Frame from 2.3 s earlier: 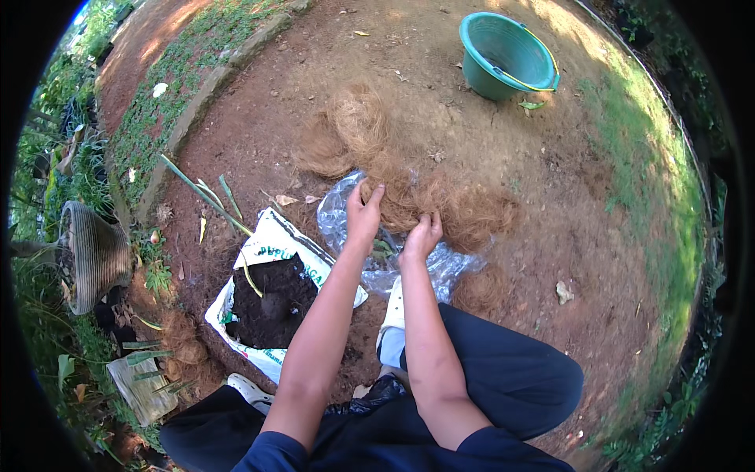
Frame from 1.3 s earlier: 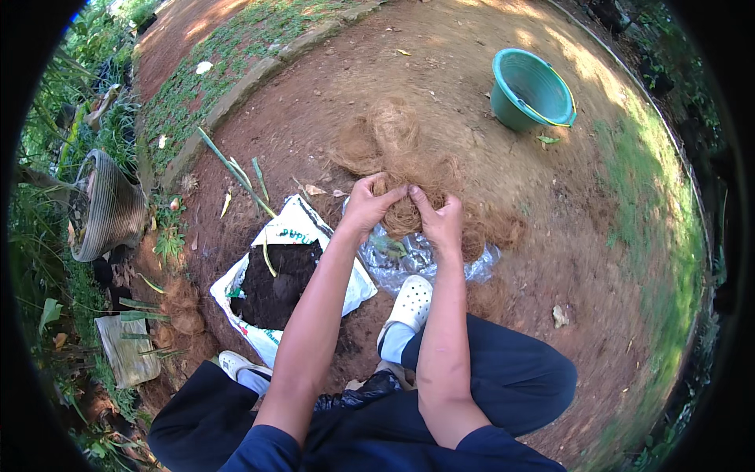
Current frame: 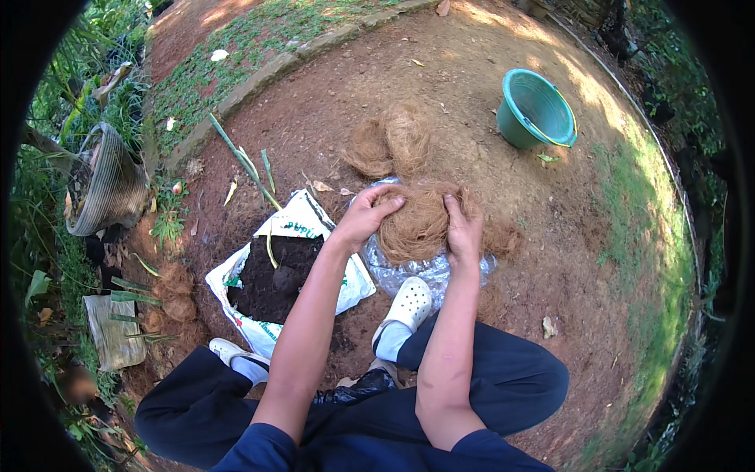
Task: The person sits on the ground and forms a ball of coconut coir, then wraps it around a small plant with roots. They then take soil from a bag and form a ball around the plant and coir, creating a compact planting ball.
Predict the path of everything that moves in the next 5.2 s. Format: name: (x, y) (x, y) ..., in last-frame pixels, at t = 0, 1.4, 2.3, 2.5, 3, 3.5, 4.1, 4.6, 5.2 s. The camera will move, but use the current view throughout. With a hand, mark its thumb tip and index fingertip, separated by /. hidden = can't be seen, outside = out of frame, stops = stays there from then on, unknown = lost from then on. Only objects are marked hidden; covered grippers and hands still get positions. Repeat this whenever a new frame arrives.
bunch of brown coconut coir: (419, 222) (426, 198) (426, 195) (440, 207) (435, 219) (439, 222) (434, 196) (435, 207) (428, 217)
left hand: (401, 201)/(402, 186) (419, 198)/(413, 184) (395, 185)/(401, 166) (412, 198)/(420, 180) (424, 206)/(415, 186) (410, 220)/(401, 189) (426, 201)/(395, 181) (406, 207)/(419, 200) (407, 199)/(427, 198)
right hand: (447, 196)/(447, 184) (443, 194)/(449, 202) (455, 191)/(459, 187) (475, 193)/(480, 193) (457, 201)/(472, 187) (475, 201)/(496, 185) (448, 203)/(463, 186) (468, 194)/(466, 190) (454, 209)/(452, 187)

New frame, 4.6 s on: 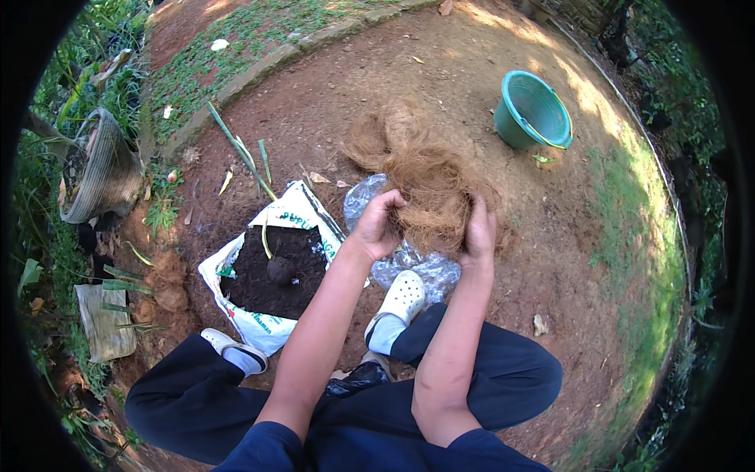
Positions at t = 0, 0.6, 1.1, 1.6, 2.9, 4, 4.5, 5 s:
bunch of brown coconut coir: (433, 201) (426, 210) (427, 204) (433, 205) (450, 208) (408, 204) (396, 198) (358, 208)
left hand: (404, 199)/(418, 193) (406, 191)/(425, 191) (400, 188)/(410, 179) (432, 216)/(431, 192) (427, 211)/(410, 166) (363, 170)/(400, 169) (361, 167)/(400, 160) (340, 206)/(363, 193)
right hand: (466, 188)/(463, 185) (452, 202)/(450, 181) (459, 185)/(461, 178) (471, 190)/(484, 182) (472, 202)/(457, 188) (435, 187)/(459, 172) (410, 186)/(412, 164) (378, 201)/(379, 187)

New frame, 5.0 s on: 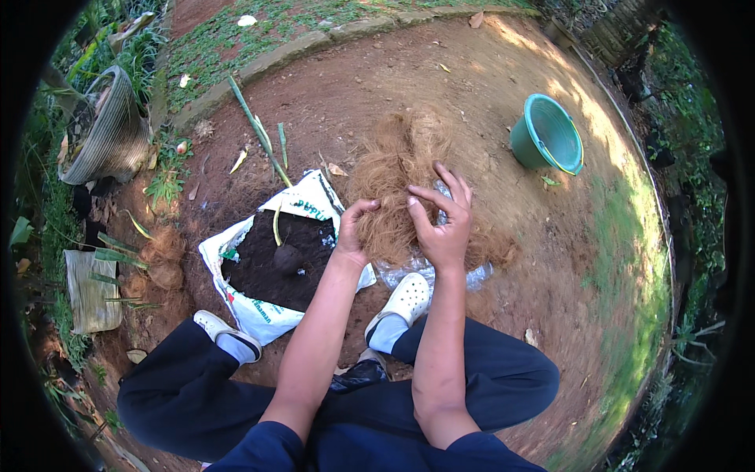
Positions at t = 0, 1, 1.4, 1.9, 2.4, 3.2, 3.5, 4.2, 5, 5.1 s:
bunch of brown coconut coir: (387, 206) (264, 294) (260, 294) (273, 282) (270, 278) (206, 259) (195, 257) (212, 257) (225, 284) (230, 285)
yellow-leaved plant with soil root ball: (287, 258) (287, 258) (290, 253) (269, 226) (245, 220) (172, 248) (164, 242) (196, 245) (208, 281) (212, 284)
left hand: (369, 202)/(392, 193) (246, 301)/(253, 287) (242, 300)/(251, 287) (249, 286)/(264, 271) (238, 278)/(255, 256) (170, 235)/(192, 207) (154, 228)/(197, 200) (177, 239)/(209, 213) (236, 337)/(194, 217) (243, 331)/(202, 218)
right hand: (412, 203)/(415, 189) (288, 251)/(301, 236) (288, 264)/(302, 240) (280, 236)/(282, 198) (256, 232)/(264, 175) (182, 253)/(191, 194) (173, 262)/(174, 200) (212, 292)/(225, 195) (230, 310)/(247, 236) (230, 318)/(249, 242)

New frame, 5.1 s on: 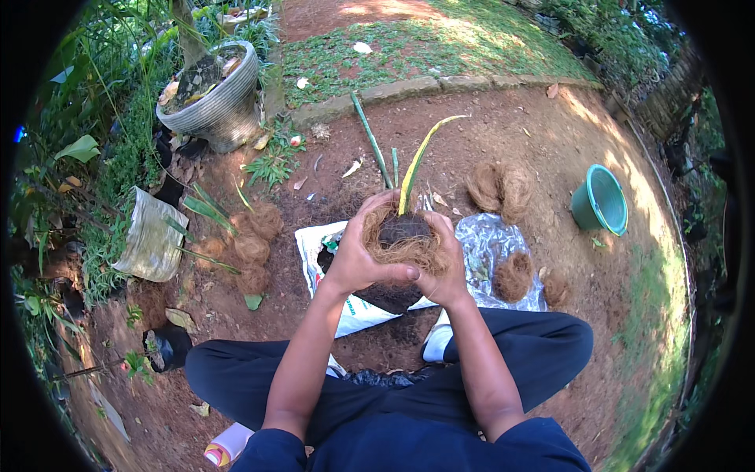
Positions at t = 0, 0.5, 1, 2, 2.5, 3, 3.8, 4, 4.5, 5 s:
bunch of brown coconut coir: (405, 244) (408, 258) (398, 266) (400, 269) (403, 275) (398, 265) (423, 253) (418, 256) (433, 245) (455, 238)
yellow-leaved plant with soil root ball: (403, 235) (406, 247) (396, 251) (399, 254) (401, 260) (396, 251) (418, 250) (415, 250) (429, 242) (462, 226)
left hand: (417, 278)/(395, 187) (401, 296)/(423, 214) (380, 263)/(404, 213) (388, 261)/(412, 219) (389, 276)/(414, 229) (384, 253)/(404, 212) (439, 282)/(425, 222) (435, 278)/(421, 224) (440, 238)/(430, 211) (470, 290)/(402, 184)
right hand: (395, 272)/(419, 219) (392, 299)/(432, 203) (451, 298)/(438, 207) (431, 272)/(436, 258) (431, 247)/(456, 236) (415, 272)/(434, 256) (455, 256)/(449, 242) (452, 249)/(452, 245) (427, 263)/(453, 236) (493, 228)/(488, 211)

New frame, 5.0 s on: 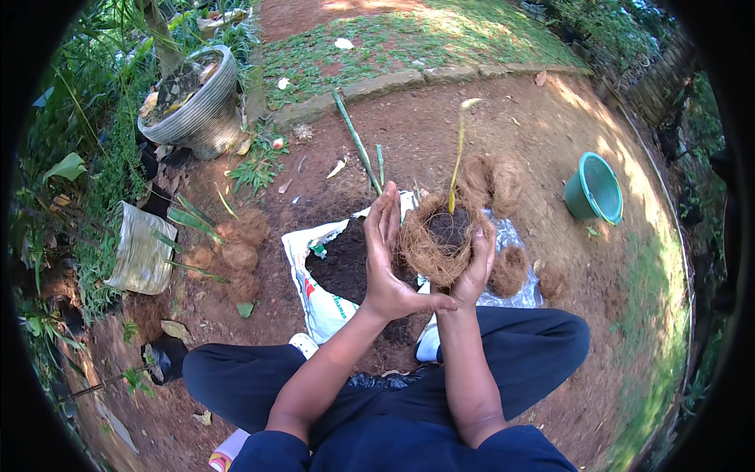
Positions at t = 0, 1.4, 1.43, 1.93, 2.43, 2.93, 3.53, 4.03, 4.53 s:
bunch of brown coconut coir: (439, 242) (437, 253) (440, 253) (425, 252) (428, 251) (417, 241) (408, 247) (421, 254) (415, 245)
yellow-leaved plant with soil root ball: (446, 229) (433, 251) (437, 251) (423, 249) (425, 249) (414, 239) (406, 243) (416, 249) (412, 242)
left hand: (454, 300)/(378, 190) (451, 266)/(433, 223) (458, 274)/(435, 224) (441, 269)/(440, 207) (447, 265)/(429, 216) (434, 237)/(412, 187) (420, 233)/(416, 215) (428, 286)/(420, 204) (421, 285)/(426, 203)
right hand: (480, 230)/(474, 212) (448, 268)/(456, 248) (454, 265)/(459, 247) (447, 259)/(454, 238) (455, 257)/(449, 232) (392, 277)/(443, 226) (374, 290)/(423, 225) (448, 257)/(423, 221) (386, 277)/(437, 221)

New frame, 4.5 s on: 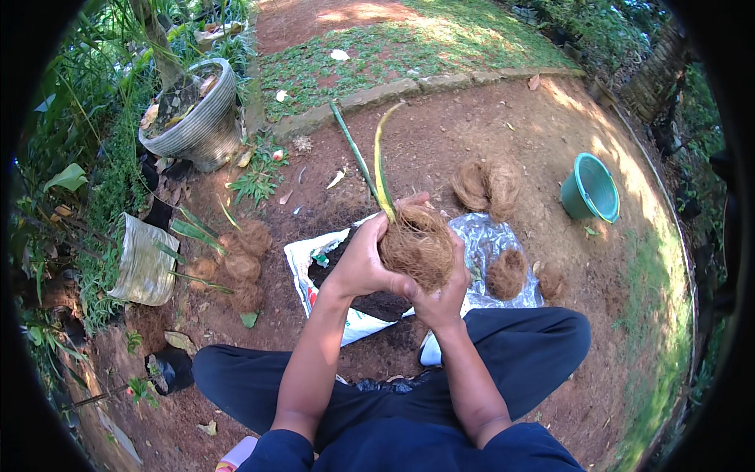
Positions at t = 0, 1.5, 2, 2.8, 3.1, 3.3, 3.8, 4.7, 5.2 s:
bunch of brown coconut coir: (416, 249) (415, 256) (421, 273) (408, 275) (411, 262) (413, 275) (403, 272) (397, 261) (405, 276)
yellow-leaved plant with soil root ball: (413, 245) (411, 252) (417, 272) (407, 271) (409, 259) (410, 270) (400, 268) (395, 257) (402, 271)
left hand: (424, 286)/(425, 208) (424, 249)/(425, 211) (437, 298)/(446, 240) (425, 298)/(439, 253) (422, 259)/(426, 237) (423, 265)/(438, 249) (403, 243)/(423, 245) (398, 223)/(415, 226) (408, 244)/(422, 250)
right hand: (390, 280)/(436, 225) (418, 280)/(440, 242) (458, 254)/(440, 242) (441, 273)/(410, 240) (387, 298)/(419, 238) (390, 301)/(417, 244) (417, 285)/(404, 247) (381, 298)/(417, 236) (390, 298)/(401, 248)

